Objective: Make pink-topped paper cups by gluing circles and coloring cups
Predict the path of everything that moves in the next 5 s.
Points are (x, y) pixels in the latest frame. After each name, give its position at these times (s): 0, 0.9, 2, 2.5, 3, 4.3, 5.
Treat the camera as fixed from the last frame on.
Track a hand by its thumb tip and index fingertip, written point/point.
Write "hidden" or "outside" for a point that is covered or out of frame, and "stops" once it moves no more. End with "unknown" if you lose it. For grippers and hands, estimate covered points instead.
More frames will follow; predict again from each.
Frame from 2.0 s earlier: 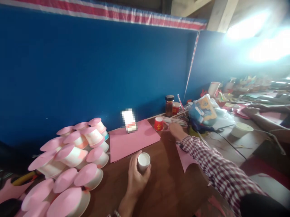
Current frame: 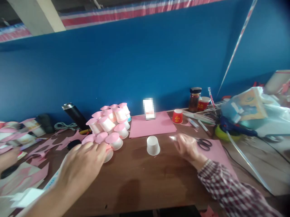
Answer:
white paper cup: (153, 146) (153, 146) (153, 141) (146, 138) (147, 138) (150, 140) (147, 137)
white marker with coral end: (175, 139) (169, 144) (165, 133) (163, 129) (165, 146) (170, 143) (170, 140)
coral marker cap: (108, 147) (160, 150) hidden hidden (172, 134) stops
left hand: (121, 154)/(117, 160) (161, 152)/(167, 163) (159, 146)/(149, 138) (150, 141)/(145, 133) (142, 134)/(149, 135) (145, 134)/(151, 134) (154, 142)/(146, 133)
right hand: (169, 142)/(170, 145) (162, 147)/(160, 153) unknown

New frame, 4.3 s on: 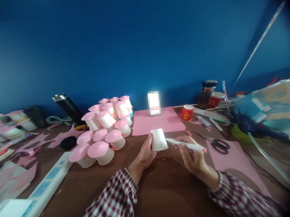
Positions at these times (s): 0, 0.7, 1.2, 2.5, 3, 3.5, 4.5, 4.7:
white marker with coral end: (186, 145) (187, 142) (190, 139) (182, 148) (182, 147) (182, 147) (184, 147) (182, 146)
left hand: (152, 132)/(159, 133) (165, 143)/(153, 132) (163, 143)/(150, 134) (153, 135)/(159, 135) (154, 135)/(159, 136) (155, 134)/(160, 137) (152, 134)/(159, 137) (153, 134)/(159, 135)
right hand: (180, 145)/(176, 141) (182, 141)/(178, 138) (184, 137)/(180, 134) (175, 147)/(171, 145) (175, 147)/(172, 144) (174, 146)/(172, 144) (176, 147)/(173, 145) (175, 146)/(172, 142)

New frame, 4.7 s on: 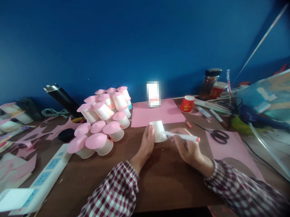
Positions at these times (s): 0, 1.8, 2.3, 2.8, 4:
right hand: (175, 137)/(172, 133) (179, 130)/(175, 130) (179, 130)/(175, 131) (176, 131)/(174, 136) (172, 137)/(168, 134)

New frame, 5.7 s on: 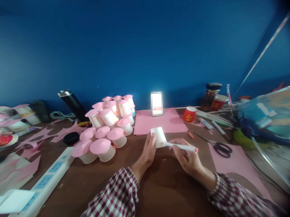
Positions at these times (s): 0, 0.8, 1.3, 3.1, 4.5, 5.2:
white marker with coral end: (180, 146) (181, 146) (181, 146) (186, 141) (183, 145) (182, 147)
right hand: (174, 147)/(170, 143) (174, 146)/(172, 145) (175, 147)/(172, 146) (181, 139)/(178, 143) (176, 146)/(173, 143) (174, 148)/(171, 145)

